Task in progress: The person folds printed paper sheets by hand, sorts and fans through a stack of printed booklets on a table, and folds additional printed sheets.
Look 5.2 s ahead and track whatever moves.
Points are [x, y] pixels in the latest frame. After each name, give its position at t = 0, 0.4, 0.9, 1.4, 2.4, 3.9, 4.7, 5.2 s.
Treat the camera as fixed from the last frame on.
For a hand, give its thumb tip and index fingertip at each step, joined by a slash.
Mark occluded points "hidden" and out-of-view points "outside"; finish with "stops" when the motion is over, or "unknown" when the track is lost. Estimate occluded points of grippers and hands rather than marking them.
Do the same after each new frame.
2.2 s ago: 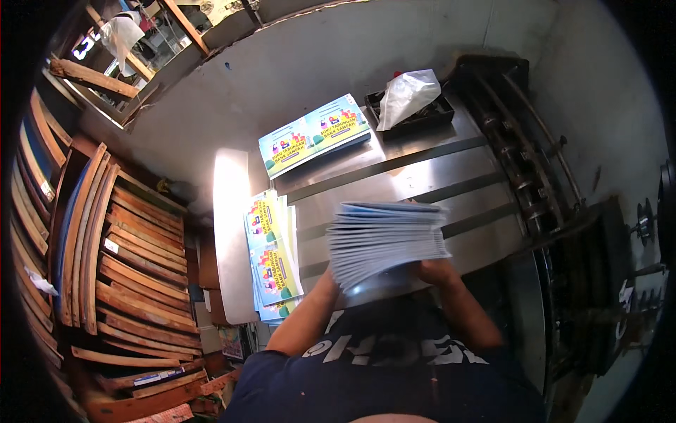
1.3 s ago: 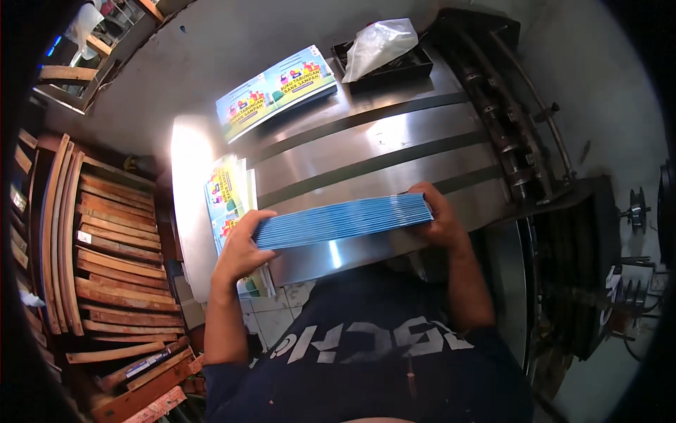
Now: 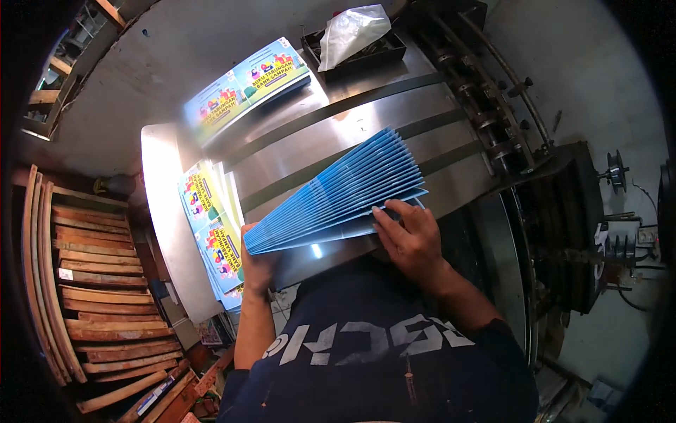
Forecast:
thick stack of blue booklets: [340, 198] [338, 198] [338, 197] [327, 212] [338, 195] [335, 188] stops
blue and yellow booklet: hidden hidden hidden [366, 181] [424, 131] [424, 131] [424, 131] hidden
left hand: [281, 241]/[266, 227] [279, 236]/[266, 224] [282, 236]/[267, 225] [281, 237]/[266, 224] [282, 237]/[267, 225] [281, 234]/[270, 217] [283, 232]/[273, 219] [291, 240]/[281, 227]
right hand: [379, 228]/[379, 210] [374, 218]/[373, 209] [364, 229]/[367, 220] [451, 159]/[447, 153] [378, 233]/[375, 214] [359, 215]/[363, 204] [375, 211]/[379, 199] [477, 130]/[478, 112]

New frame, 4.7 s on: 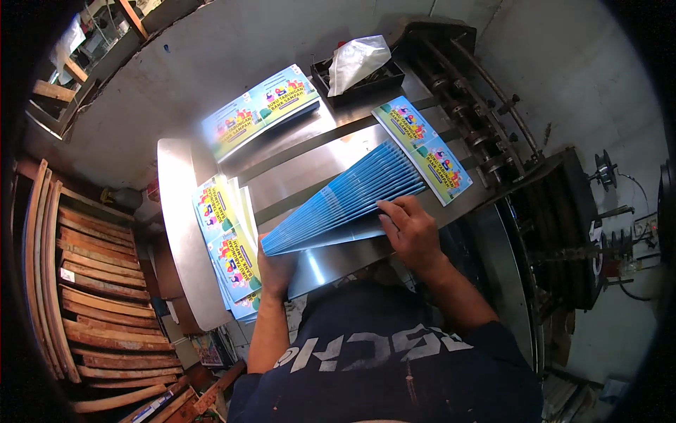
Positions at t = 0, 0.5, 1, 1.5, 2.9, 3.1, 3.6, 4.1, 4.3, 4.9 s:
blue and yellow booklet: hidden [416, 122] [431, 148] [431, 148] [431, 148] hidden hidden hidden hidden hidden
blue and yellow booklet: hidden hidden hidden hidden [358, 226] [413, 115] [425, 156] stops
right hand: [382, 219]/[385, 208] [469, 144]/[469, 128] [393, 199]/[389, 194] [380, 212]/[382, 207] [398, 208]/[402, 199] [462, 135]/[460, 137] [388, 195]/[387, 175] [377, 201]/[376, 195] [374, 198]/[374, 193] [369, 204]/[370, 197]

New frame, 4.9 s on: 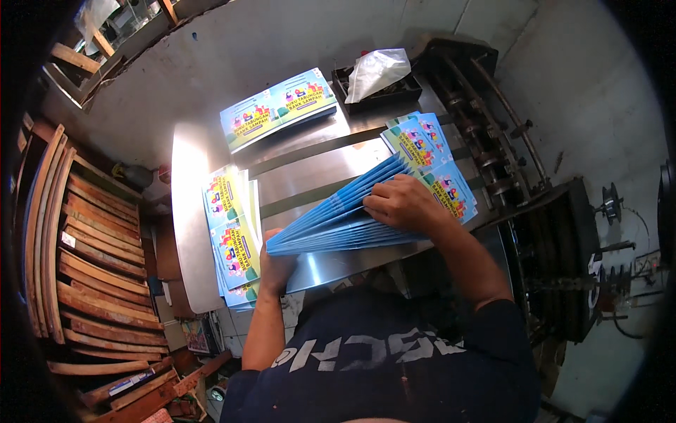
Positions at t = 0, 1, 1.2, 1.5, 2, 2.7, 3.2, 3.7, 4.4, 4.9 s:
blue and yellow booklet: hidden [425, 138] [441, 165] [432, 158] [432, 158] [432, 158] [432, 158] [432, 158] hidden hidden
blue and yellow booklet: hidden hidden hidden hidden hidden hidden hidden [361, 198] [437, 160] [437, 160]
left hand: [298, 243]/[289, 234] [300, 245]/[291, 237] [301, 243]/[292, 235] [296, 245]/[288, 235] [299, 243]/[291, 234] [299, 241]/[294, 234] [301, 242]/[293, 236] [301, 246]/[292, 235] [288, 233]/[285, 228] [289, 236]/[281, 225]
right hand: [372, 211]/[374, 205] [467, 146]/[468, 146] [468, 172]/[473, 168] [382, 194]/[380, 187] [369, 205]/[372, 189] [365, 212]/[372, 193] [367, 214]/[371, 202] [416, 179]/[414, 169] [374, 223]/[367, 194] [389, 216]/[387, 199]

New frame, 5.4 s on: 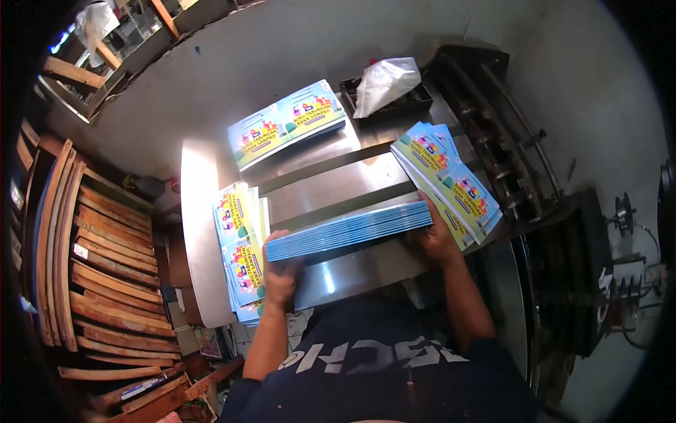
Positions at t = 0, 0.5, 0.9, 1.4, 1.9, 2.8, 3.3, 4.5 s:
thick stack of blue booklets: [349, 232] [294, 138] [288, 125] [282, 120] stops
smaller stack of blue booklets: [241, 247] [241, 247] [241, 247] [241, 247] [243, 248] [239, 220] [286, 256] [450, 186]
left hand: [303, 257]/[279, 231] [249, 154]/[239, 155] [257, 140]/[228, 148] [231, 132]/[210, 146] [241, 249]/[223, 242] [274, 245]/[260, 228] [286, 262]/[286, 251] [420, 140]/[409, 121]
right hand: [408, 228]/[418, 195] [346, 113]/[356, 102] [327, 112]/[343, 102] [316, 101]/[334, 75] [265, 248]/[273, 237] [291, 237]/[283, 211] [371, 248]/[365, 201] [470, 235]/[480, 229]

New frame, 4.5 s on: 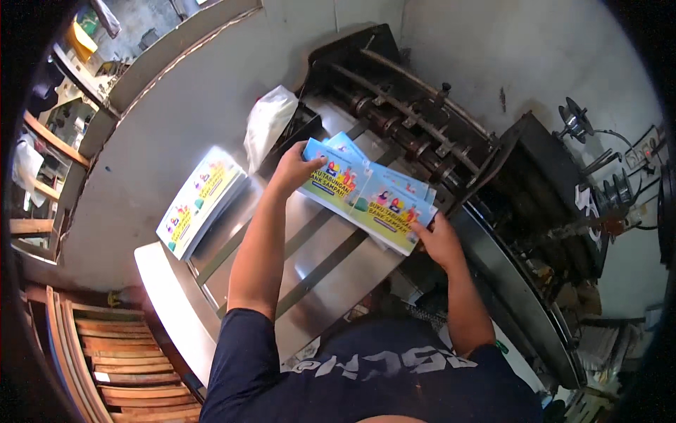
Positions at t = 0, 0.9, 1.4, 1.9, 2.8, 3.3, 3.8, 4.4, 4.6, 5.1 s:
smaller stack of blue booklets: [361, 198] [356, 189] [313, 377] [305, 375] [300, 289] [307, 302] [310, 310] [337, 362] [348, 396] [404, 416]
left hand: [325, 160]/[312, 145] [346, 223]/[327, 207] [146, 356]/[140, 350] [169, 398]/[163, 394] [263, 329]/[246, 317] [274, 337]/[252, 325] [270, 339]/[262, 334] [281, 384]/[273, 372] [316, 407]/[311, 397] [391, 419]/[388, 411]
right hand: [413, 228]/[424, 216] [370, 195]/[359, 165] [313, 365]/[302, 371] [300, 352]/[290, 359] [371, 266]/[344, 234] [353, 283]/[347, 255] [353, 284]/[346, 266] [401, 349]/[417, 321] [391, 386]/[401, 378] [431, 406]/[430, 404]

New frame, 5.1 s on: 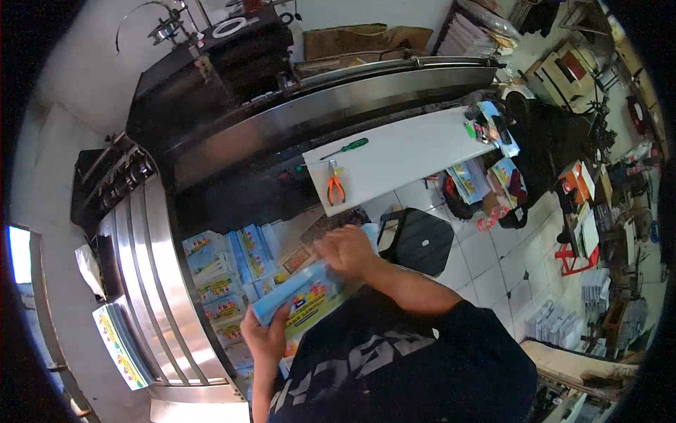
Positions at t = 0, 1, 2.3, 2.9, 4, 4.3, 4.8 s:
smaller stack of blue booklets: [312, 288] [405, 172] [409, 159] stops
light blue booklet with logos: hidden hidden hidden [399, 157] [359, 30] [342, 77] [342, 77]
left hand: [283, 306]/[274, 304] [395, 178]/[389, 183] [420, 179]/[409, 162] [399, 193]/[381, 184] [402, 189]/[394, 175] [385, 184]/[369, 177] [378, 175]/[357, 170]
right hand: [315, 251]/[323, 250] [424, 150]/[427, 156] [416, 152]/[398, 147] [421, 178]/[410, 162] [398, 53]/[387, 46] [375, 112]/[366, 101] [428, 174]/[414, 158]

